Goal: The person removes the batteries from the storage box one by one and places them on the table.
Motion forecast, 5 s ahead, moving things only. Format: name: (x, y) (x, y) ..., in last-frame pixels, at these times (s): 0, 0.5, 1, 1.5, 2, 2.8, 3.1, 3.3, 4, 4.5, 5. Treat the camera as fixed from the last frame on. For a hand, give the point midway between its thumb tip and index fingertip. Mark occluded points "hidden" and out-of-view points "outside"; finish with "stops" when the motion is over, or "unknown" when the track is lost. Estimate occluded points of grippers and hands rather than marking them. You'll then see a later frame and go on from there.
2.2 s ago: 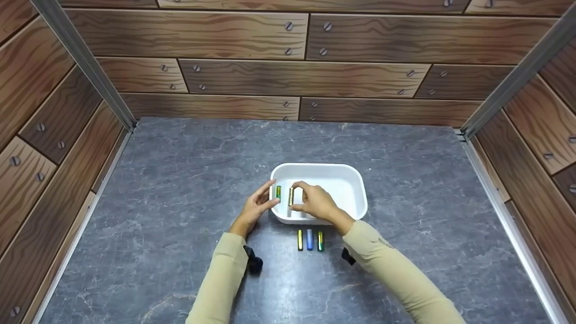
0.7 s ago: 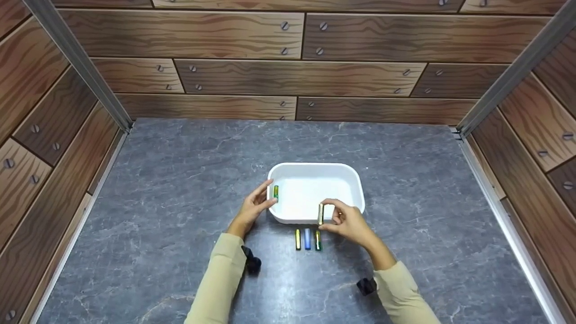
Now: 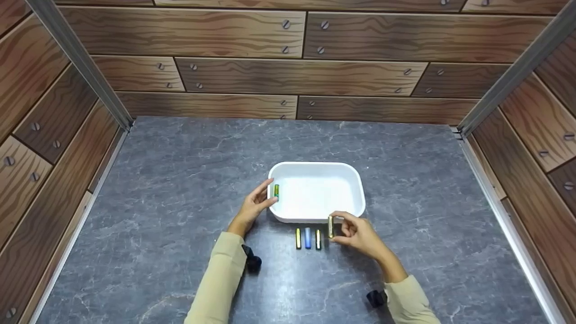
right hand: (337, 231) (339, 238) (338, 240) (336, 241) (336, 240) (320, 217) (313, 208) (309, 206) (296, 199) (290, 196) (286, 197)

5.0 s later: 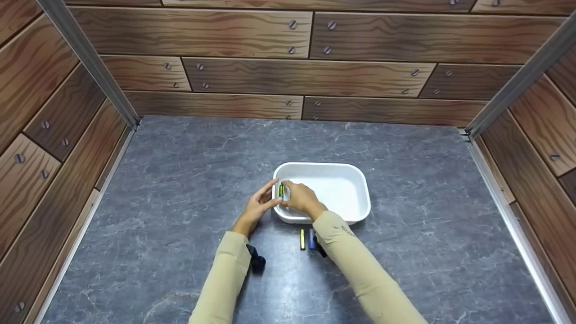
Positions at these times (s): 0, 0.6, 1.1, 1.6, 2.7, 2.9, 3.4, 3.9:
green and yellow battery: (281, 191) (281, 192) (284, 193) (291, 192) (309, 195) (312, 197) (322, 203) (331, 213)
right hand: (290, 197) (290, 199) (293, 199) (299, 197) (316, 199) (319, 202) (329, 208) (337, 217)

